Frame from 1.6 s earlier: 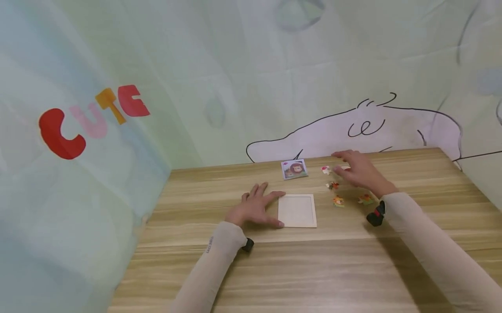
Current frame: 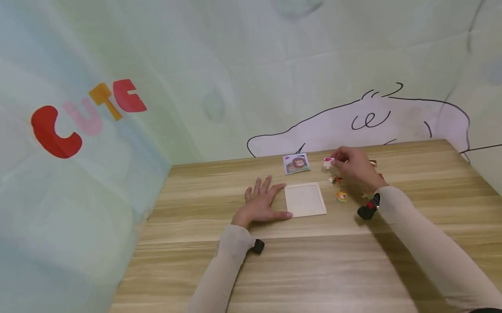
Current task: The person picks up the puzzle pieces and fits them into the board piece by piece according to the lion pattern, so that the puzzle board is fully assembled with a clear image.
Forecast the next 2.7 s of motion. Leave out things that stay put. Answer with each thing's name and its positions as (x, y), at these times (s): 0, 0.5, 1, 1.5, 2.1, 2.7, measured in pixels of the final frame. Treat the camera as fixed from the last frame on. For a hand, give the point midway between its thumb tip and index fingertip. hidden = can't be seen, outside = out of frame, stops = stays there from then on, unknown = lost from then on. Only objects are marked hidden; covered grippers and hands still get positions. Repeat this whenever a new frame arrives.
white puzzle piece with pink mark: (329, 163) (319, 172) (301, 186) (296, 193) (291, 192) (291, 191)
right hand: (321, 160) (312, 169) (295, 183) (288, 186) (285, 186) (285, 184)

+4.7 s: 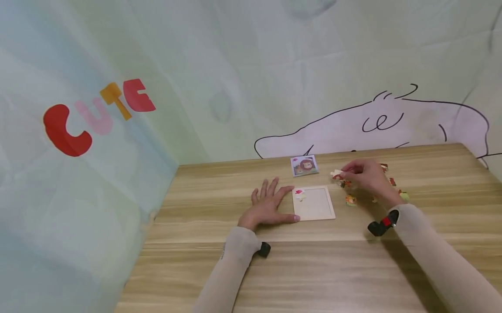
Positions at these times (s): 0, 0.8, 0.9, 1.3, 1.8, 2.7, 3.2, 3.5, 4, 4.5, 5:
white puzzle piece with red mane: (337, 175) (315, 187) (314, 188) (310, 192) stops
right hand: (330, 173) (309, 183) (307, 184) (303, 187) (303, 188) (303, 189) (303, 191) (303, 190) (304, 186) (335, 171) (364, 162)

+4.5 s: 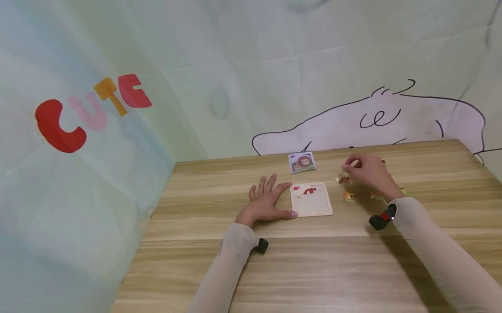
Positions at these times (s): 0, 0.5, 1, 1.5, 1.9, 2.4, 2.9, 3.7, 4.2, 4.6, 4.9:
puzzle piece with dark corner: (380, 163) (381, 163) (381, 162) (382, 159) (371, 159) (352, 163) (337, 172) (321, 188) stops
right hand: (333, 167) (362, 159) (368, 163) (368, 160) (359, 157) (343, 161) (327, 170) (311, 184) stops

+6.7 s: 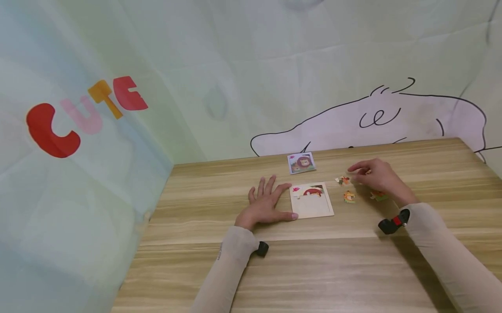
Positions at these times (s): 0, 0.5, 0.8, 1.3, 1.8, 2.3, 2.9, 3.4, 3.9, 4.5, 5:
orange, green and white puzzle piece: (343, 180) (342, 180) (344, 179) (333, 182) (316, 191) (306, 199) (300, 201) stops
right hand: (339, 174) (332, 179) (334, 180) (324, 181) (310, 188) (300, 194) (293, 195) (292, 195) (293, 195) (294, 196) (298, 188)

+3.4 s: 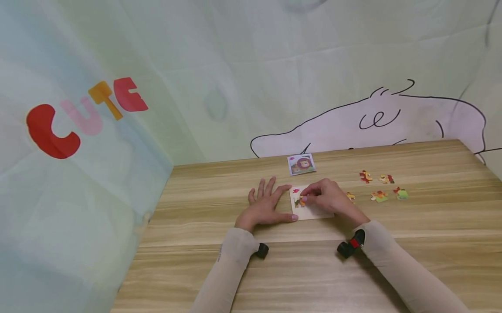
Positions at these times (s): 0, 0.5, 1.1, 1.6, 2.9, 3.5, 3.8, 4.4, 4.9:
red and yellow lion-face puzzle piece: (366, 177) (366, 177) (366, 177) (366, 177) (366, 177) (364, 176) (365, 176) (360, 170) (343, 175)
right hand: (292, 197) (293, 196) (294, 197) (298, 189) (357, 168) (354, 175) (354, 176) (347, 169) (330, 172)

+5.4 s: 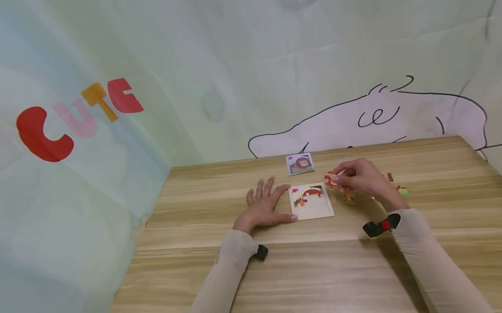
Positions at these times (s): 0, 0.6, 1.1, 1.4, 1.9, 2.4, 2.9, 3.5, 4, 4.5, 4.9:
red and yellow lion-face puzzle piece: (331, 180) (323, 186) (318, 192) (315, 195) (310, 197) stops
right hand: (321, 179) (313, 183) (308, 187) (305, 191) (300, 193) (299, 194) (298, 194) (298, 194) (303, 186) (340, 163) (363, 161)

